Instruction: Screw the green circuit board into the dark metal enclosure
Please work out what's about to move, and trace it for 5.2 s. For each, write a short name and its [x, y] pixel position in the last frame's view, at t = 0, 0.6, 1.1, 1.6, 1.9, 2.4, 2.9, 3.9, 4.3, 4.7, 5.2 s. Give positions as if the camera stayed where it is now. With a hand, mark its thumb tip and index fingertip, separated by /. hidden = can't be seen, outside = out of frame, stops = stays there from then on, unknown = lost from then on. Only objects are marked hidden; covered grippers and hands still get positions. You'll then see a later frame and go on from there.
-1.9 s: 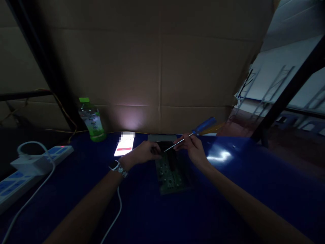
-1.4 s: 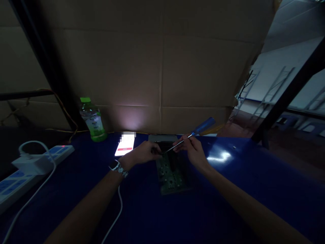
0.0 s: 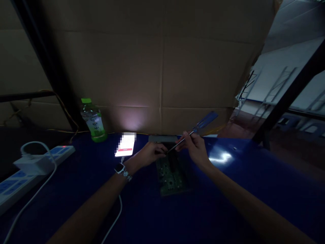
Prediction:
blue-handled screwdriver: [192, 132] [181, 118] [176, 123] [172, 126] [172, 126] [170, 126] [168, 126] [171, 127] stops
left hand: [167, 157]/[170, 154] [166, 149]/[171, 151] [169, 150]/[171, 148] [168, 149]/[170, 150] [168, 150]/[170, 151] [171, 149]/[169, 146] [168, 147]/[171, 148] [169, 146]/[169, 148] [170, 147]/[168, 144] [169, 146]/[171, 150] [169, 146]/[170, 149]
right hand: [184, 132]/[182, 139] [175, 118]/[174, 128] [169, 128]/[169, 138] [166, 131]/[167, 140] [165, 135]/[164, 138] [166, 136]/[169, 139] [166, 137]/[164, 137] [166, 134]/[167, 134] [166, 133]/[173, 136] [167, 136]/[166, 138] [165, 136]/[167, 139]

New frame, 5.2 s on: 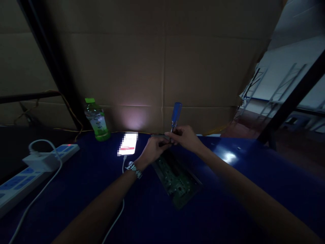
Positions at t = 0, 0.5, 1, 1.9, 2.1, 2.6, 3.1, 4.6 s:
blue-handled screwdriver: [173, 126] [171, 126] [185, 120] [197, 135] [195, 137] [191, 127] [173, 131] [196, 133]
dark metal enclosure with green circuit board: [176, 177] [176, 177] [174, 179] [169, 177] [170, 177] [174, 177] [176, 178] [175, 175]
left hand: [171, 145]/[172, 148] [170, 147]/[172, 147] [159, 156]/[159, 155] [168, 161]/[172, 156] [172, 163]/[173, 166] [180, 173]/[178, 178] [182, 175]/[181, 181] [166, 150]/[166, 152]
right hand: [167, 135]/[169, 137] [166, 136]/[170, 140] [179, 122]/[179, 128] [193, 132]/[192, 136] [193, 132]/[191, 136] [186, 126]/[185, 131] [167, 129]/[165, 136] [189, 132]/[187, 136]

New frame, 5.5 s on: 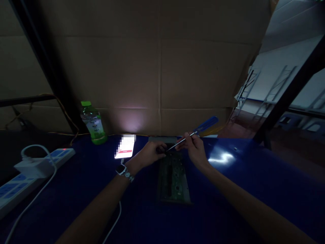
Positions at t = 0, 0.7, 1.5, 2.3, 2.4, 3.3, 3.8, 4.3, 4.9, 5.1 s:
blue-handled screwdriver: [193, 134] [178, 125] [169, 125] [170, 125] [170, 126] [169, 127] [167, 127] [168, 127] [171, 127] [171, 127]
left hand: [165, 156]/[168, 149] [169, 149]/[172, 147] [166, 148]/[169, 148] [170, 145]/[168, 147] [169, 145]/[169, 147] [169, 146]/[170, 144] [168, 145]/[169, 148] [168, 146]/[172, 149] [171, 150]/[166, 157] [178, 165]/[168, 172]
right hand: [185, 133]/[183, 139] [171, 129]/[172, 138] [162, 133]/[164, 138] [163, 133]/[169, 137] [163, 134]/[165, 137] [165, 135]/[166, 137] [165, 136]/[162, 136] [164, 135]/[163, 133] [169, 130]/[165, 126] [169, 131]/[167, 129]

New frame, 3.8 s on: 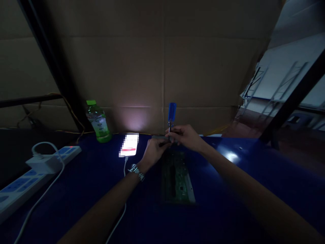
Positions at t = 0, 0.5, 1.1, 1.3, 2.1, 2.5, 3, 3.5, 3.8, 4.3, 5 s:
blue-handled screwdriver: [170, 125] [172, 126] [174, 125] [175, 125] [176, 126] [174, 131] [174, 132] [181, 130] [181, 131] [182, 131] [199, 136]
left hand: [171, 144]/[173, 146] [171, 145]/[175, 148] [174, 149]/[170, 156] [181, 164]/[172, 170] [179, 167]/[174, 172] [183, 173]/[178, 177] [183, 173]/[178, 178] [162, 143]/[163, 144] [157, 150]/[160, 149] [158, 149]/[159, 151] [167, 153]/[168, 152]
right hand: [168, 134]/[166, 135] [168, 133]/[167, 132] [173, 128]/[169, 125] [173, 130]/[170, 127] [166, 132]/[166, 138] [166, 130]/[164, 140] [165, 133]/[162, 141] [171, 130]/[168, 138] [172, 130]/[169, 138] [173, 130]/[170, 138] [190, 133]/[186, 140]

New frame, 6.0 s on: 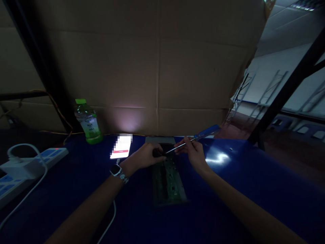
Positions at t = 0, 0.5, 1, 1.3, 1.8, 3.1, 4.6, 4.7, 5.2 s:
blue-handled screwdriver: [193, 139] [195, 139] [191, 136] [185, 126] [177, 123] [169, 127] stops
dark metal enclosure with green circuit board: [168, 178] [168, 178] [168, 178] [168, 178] [168, 179] [170, 185] stops
left hand: [165, 159]/[164, 155] [160, 157]/[162, 157] [161, 157]/[163, 158] [165, 157]/[167, 154] [165, 153]/[167, 155] [167, 150]/[170, 151] [167, 147]/[169, 149] [168, 148]/[169, 146] [168, 147]/[169, 151]
right hand: [185, 136]/[181, 144] [186, 136]/[181, 144] [180, 136]/[176, 145] [175, 129]/[173, 140] [169, 125]/[171, 136] [163, 134]/[164, 140] [165, 137]/[164, 138] [164, 137]/[167, 139] [166, 136]/[163, 136]

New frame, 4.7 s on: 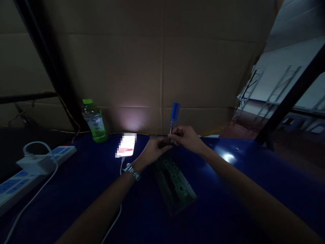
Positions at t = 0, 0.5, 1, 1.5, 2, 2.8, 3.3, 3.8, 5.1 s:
blue-handled screwdriver: [172, 126] [172, 126] [174, 127] [173, 127] [175, 127] [175, 128] [187, 141] [192, 173] [189, 175]
dark metal enclosure with green circuit board: [174, 184] [174, 184] [175, 185] [174, 184] [174, 184] [174, 184] [173, 182] [171, 174] [169, 169]
gray metal cover plate: [158, 137] [158, 137] [158, 137] [158, 137] [158, 137] [158, 137] [158, 137] [158, 137] [164, 133]
left hand: [172, 147]/[173, 146] [172, 146]/[173, 150] [172, 146]/[173, 146] [171, 146]/[174, 146] [171, 146]/[175, 146] [171, 147]/[175, 146] [164, 171]/[156, 176] [158, 146]/[151, 138] [160, 156]/[156, 160]
right hand: [168, 136]/[171, 138] [170, 135]/[167, 136] [168, 135]/[170, 136] [168, 134]/[170, 136] [172, 128]/[171, 128] [170, 135]/[171, 137] [182, 137]/[187, 145] [189, 166]/[194, 173] [171, 140]/[168, 133]

